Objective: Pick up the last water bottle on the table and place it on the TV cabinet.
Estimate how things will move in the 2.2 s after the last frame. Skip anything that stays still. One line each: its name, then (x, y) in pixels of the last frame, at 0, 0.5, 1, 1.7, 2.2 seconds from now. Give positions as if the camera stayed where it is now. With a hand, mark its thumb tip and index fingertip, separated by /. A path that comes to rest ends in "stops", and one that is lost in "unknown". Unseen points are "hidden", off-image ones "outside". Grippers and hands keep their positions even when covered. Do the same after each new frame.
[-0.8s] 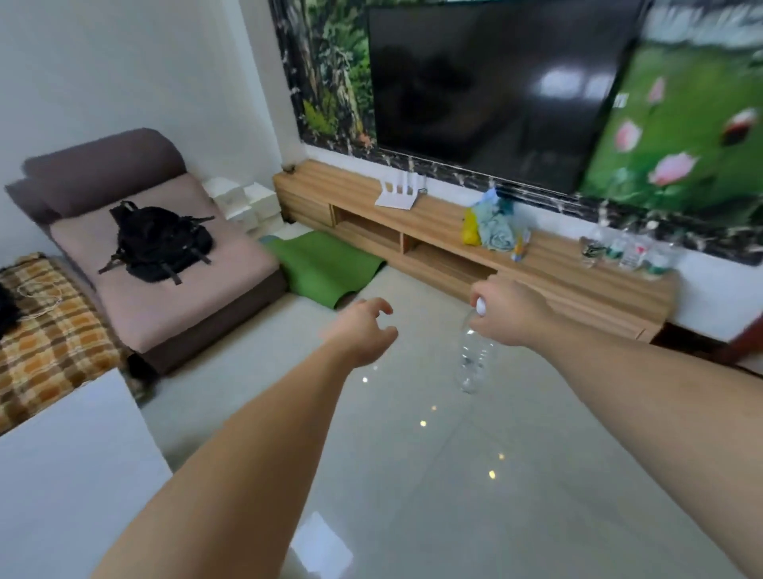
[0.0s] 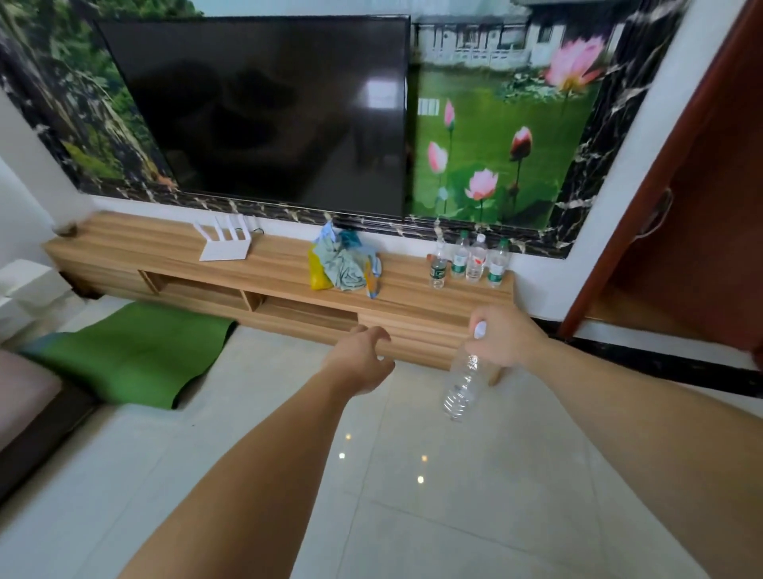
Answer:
clear plastic bottle with white cap: (465, 375) (503, 288) (495, 236) (474, 240) (469, 259)
left hand: (390, 358)/(387, 338) (443, 270)/(440, 261) (459, 233)/(455, 229) (448, 223)/(444, 225) (439, 243)/(435, 245)
right hand: (465, 349)/(472, 339) (495, 268)/(500, 261) (495, 231)/(497, 226) (478, 240)/(474, 237) (476, 256)/(469, 253)

